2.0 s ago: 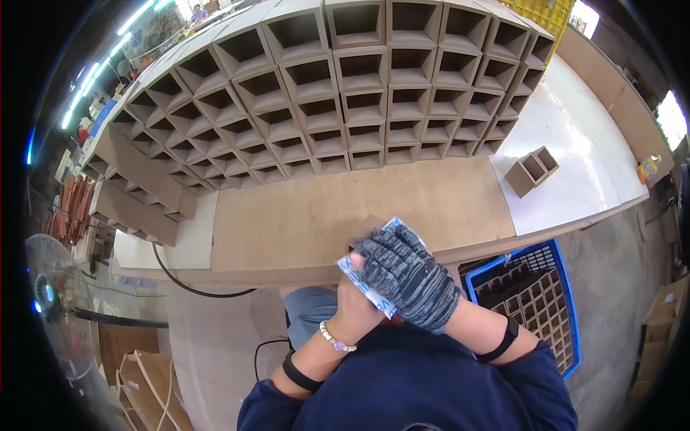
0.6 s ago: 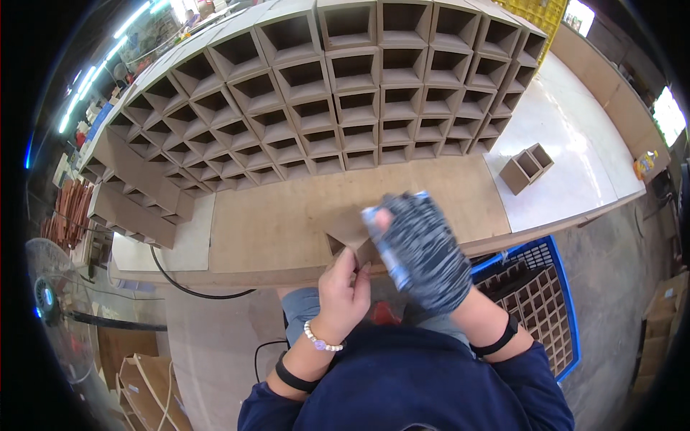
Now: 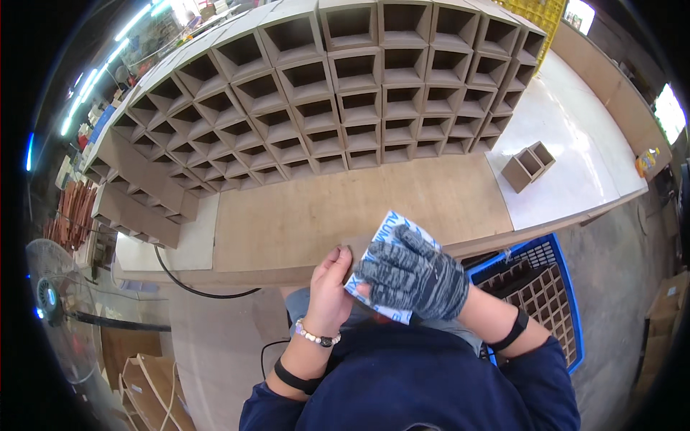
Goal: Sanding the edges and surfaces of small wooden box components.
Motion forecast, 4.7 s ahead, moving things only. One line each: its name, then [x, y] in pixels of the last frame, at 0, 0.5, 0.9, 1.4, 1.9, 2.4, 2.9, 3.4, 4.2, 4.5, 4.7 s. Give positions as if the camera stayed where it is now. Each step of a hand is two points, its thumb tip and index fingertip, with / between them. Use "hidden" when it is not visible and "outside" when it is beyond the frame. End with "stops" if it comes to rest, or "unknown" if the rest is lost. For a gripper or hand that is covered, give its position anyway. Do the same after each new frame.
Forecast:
blue-and-white backed sandpaper sheet: [392, 265] [390, 273] [388, 263] [396, 241] [398, 236] [404, 230] [395, 246] [403, 230] [406, 220] [423, 218] [435, 210]
small open wooden box: [364, 264] [363, 272] [362, 272] [358, 266] [353, 272] [350, 269] [354, 244] [368, 261] [359, 238] [362, 235] [371, 239]
left hand: [340, 254]/[356, 247] [343, 251]/[364, 253] [337, 248]/[356, 249] [322, 242]/[343, 244] [318, 250]/[330, 266] [309, 253]/[328, 259] [369, 268]/[367, 257] [372, 277]/[371, 253] [373, 267]/[366, 252] [372, 262]/[363, 259] [372, 242]/[372, 229]
right hand: [387, 290]/[364, 275] [387, 300]/[362, 287] [386, 284]/[364, 264] [392, 251]/[377, 224] [392, 244]/[379, 213] [411, 239]/[399, 205] [395, 259]/[378, 226] [386, 256]/[370, 229] [393, 235]/[378, 207] [424, 216]/[413, 196] [442, 221]/[438, 189]

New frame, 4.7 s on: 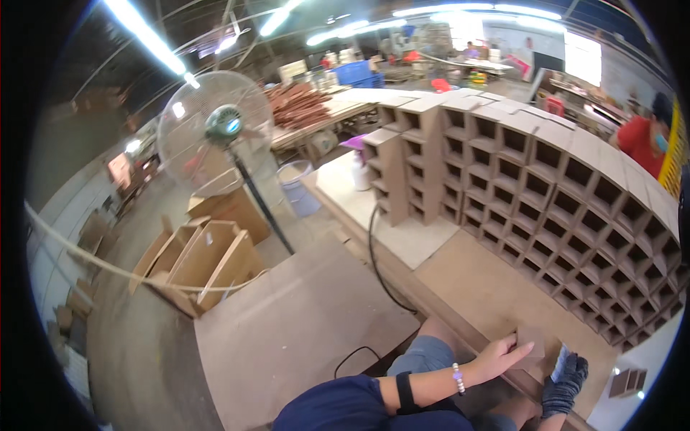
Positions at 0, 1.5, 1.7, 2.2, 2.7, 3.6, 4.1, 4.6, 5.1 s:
blue-and-white backed sandpaper sheet: [562, 364] [580, 337] [565, 341] [568, 356] [558, 356] [546, 353] [574, 355] [553, 360] [556, 352]
small open wooden box: [528, 347] [540, 348] [533, 356] [528, 356] [516, 355] [518, 347] [529, 351] stops
left hand: [530, 349]/[532, 342] [542, 338]/[546, 341] [538, 325]/[542, 344] [523, 326]/[530, 337] [511, 323]/[522, 330] [506, 336]/[515, 337] [514, 351]/[528, 335] stops
right hand: [557, 375]/[577, 351] [568, 355]/[578, 333] [552, 360]/[559, 338] [560, 366]/[569, 342] [550, 361]/[564, 337] [536, 358]/[546, 336] [558, 369]/[580, 338] [541, 365]/[551, 345] [553, 359]/[560, 336]

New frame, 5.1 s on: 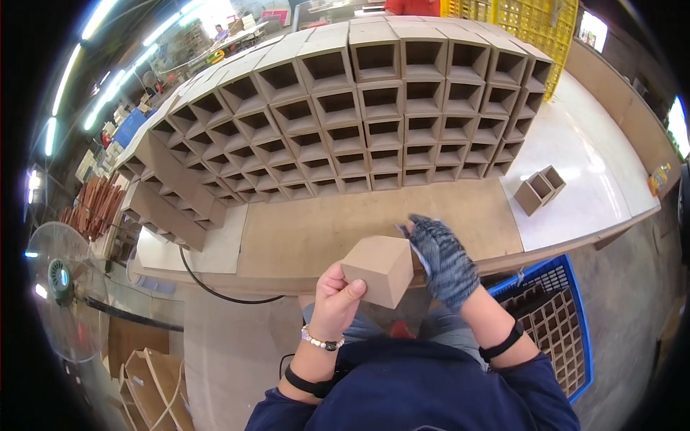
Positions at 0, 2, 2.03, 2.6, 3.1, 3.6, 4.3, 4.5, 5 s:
blue-and-white backed sandpaper sheet: [414, 244] [427, 240] [437, 234] [460, 218] [421, 281] [477, 223] [508, 205] [491, 214] [394, 260]
small open wooden box: [378, 269] [383, 267] [388, 268] [383, 249] [399, 238] [489, 194] [514, 190] stops
small open wooden box: [140, 200] [140, 200] [140, 200] [140, 200] [140, 200] [140, 200] [137, 203] [133, 220] [361, 252]
left hand: [360, 287]/[364, 259] [398, 296]/[397, 283] [398, 296]/[397, 286] [384, 287]/[387, 275] [382, 260]/[393, 250] [280, 220]/[273, 205] [150, 200]/[145, 208] [146, 217]/[148, 217] [385, 273]/[379, 275]
right hand: [419, 251]/[403, 228] [404, 267]/[394, 230] [415, 253]/[409, 216] [457, 225]/[447, 195] [425, 276]/[402, 258] [473, 222]/[466, 211] [517, 223]/[510, 193] [496, 229]/[488, 197] [387, 273]/[374, 248]

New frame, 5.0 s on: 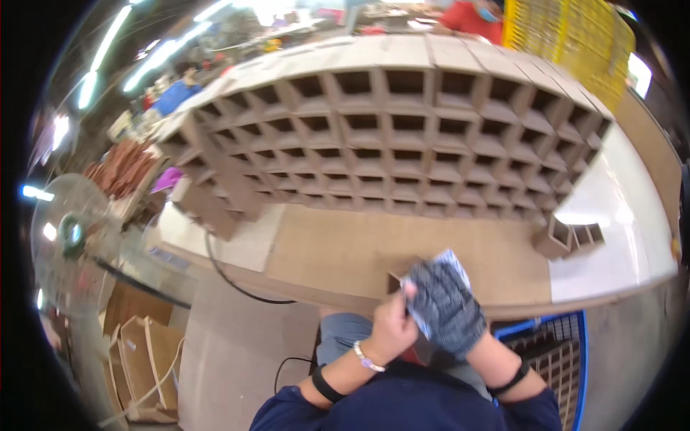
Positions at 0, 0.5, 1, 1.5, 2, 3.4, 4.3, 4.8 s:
blue-and-white backed sandpaper sheet: [434, 291] [482, 268] [443, 292] [452, 278] [446, 300] [449, 306] [474, 281] [446, 297]
small open wooden box: [405, 278] [431, 286] [422, 283] [422, 288] [430, 280] [436, 283] [432, 287] [423, 278]
left hand: [422, 301]/[416, 303] [428, 315]/[423, 318] [426, 312]/[418, 315] [421, 306]/[420, 283] [427, 314]/[430, 297] [424, 320]/[422, 289] [424, 319]/[423, 308] [429, 315]/[427, 305]
right hand: [425, 302]/[418, 275] [458, 271]/[459, 246] [433, 295]/[431, 271] [443, 286]/[441, 264] [443, 295]/[442, 264] [432, 308]/[432, 289] [463, 281]/[462, 261] [434, 301]/[428, 275]

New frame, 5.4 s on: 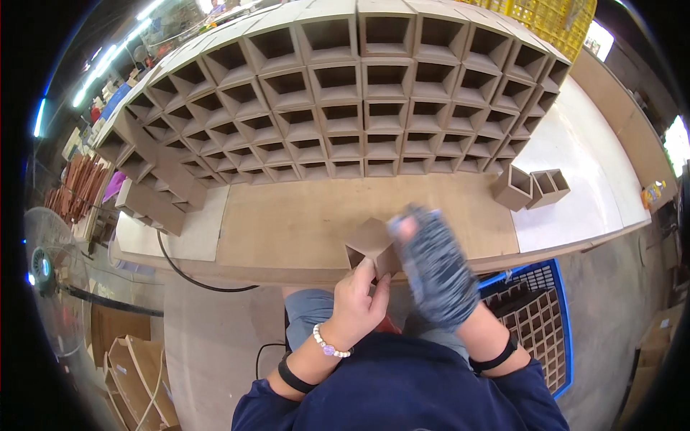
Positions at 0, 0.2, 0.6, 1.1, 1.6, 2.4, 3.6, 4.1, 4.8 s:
blue-and-white backed sandpaper sheet: [415, 242] [412, 235] [428, 237] [401, 268] [414, 236] [435, 223] [413, 252] [395, 275] [437, 225]
small open wooden box: [371, 248] [375, 251] [379, 253] [371, 248] [380, 255] [370, 249] [375, 257] [374, 252] [378, 261]
left hand: [385, 278]/[381, 262] [388, 283]/[380, 263] [389, 282]/[383, 277] [390, 285]/[384, 278] [391, 287]/[385, 282] [380, 273]/[373, 273] [389, 289]/[387, 270] [392, 289]/[387, 283] [381, 278]/[379, 263]
right hand: [411, 263]/[405, 225] [395, 250]/[390, 221] [404, 250]/[400, 223] [390, 272]/[381, 245] [402, 250]/[397, 226] [431, 240]/[424, 200] [404, 256]/[398, 227] [388, 274]/[375, 249] [439, 231]/[433, 203]

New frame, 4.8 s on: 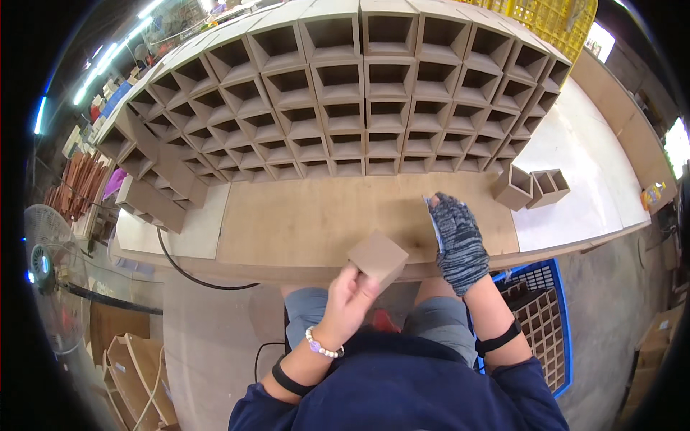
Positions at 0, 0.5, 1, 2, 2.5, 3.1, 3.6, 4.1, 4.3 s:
blue-and-white backed sandpaper sheet: [437, 224] [391, 264] [408, 282] [426, 235] [435, 227] [426, 247] [419, 269] [431, 248] [407, 275]
small open wooden box: [377, 260] [366, 243] [366, 262] [381, 284] [374, 279] [378, 281] [368, 284] [378, 282] [371, 269]
left hand: [380, 277]/[378, 262] [383, 284]/[382, 272] [347, 254]/[365, 251] [353, 255]/[370, 257] [342, 246]/[364, 250] [348, 257]/[363, 256] [349, 258]/[369, 256] [355, 257]/[367, 263] [354, 259]/[366, 266]
right hand: [438, 230]/[433, 203] [382, 272]/[370, 244] [399, 299]/[380, 276] [402, 271]/[387, 247] [432, 237]/[420, 207] [414, 257]/[408, 233] [397, 289]/[385, 261] [401, 268]/[395, 241] [392, 289]/[378, 261]

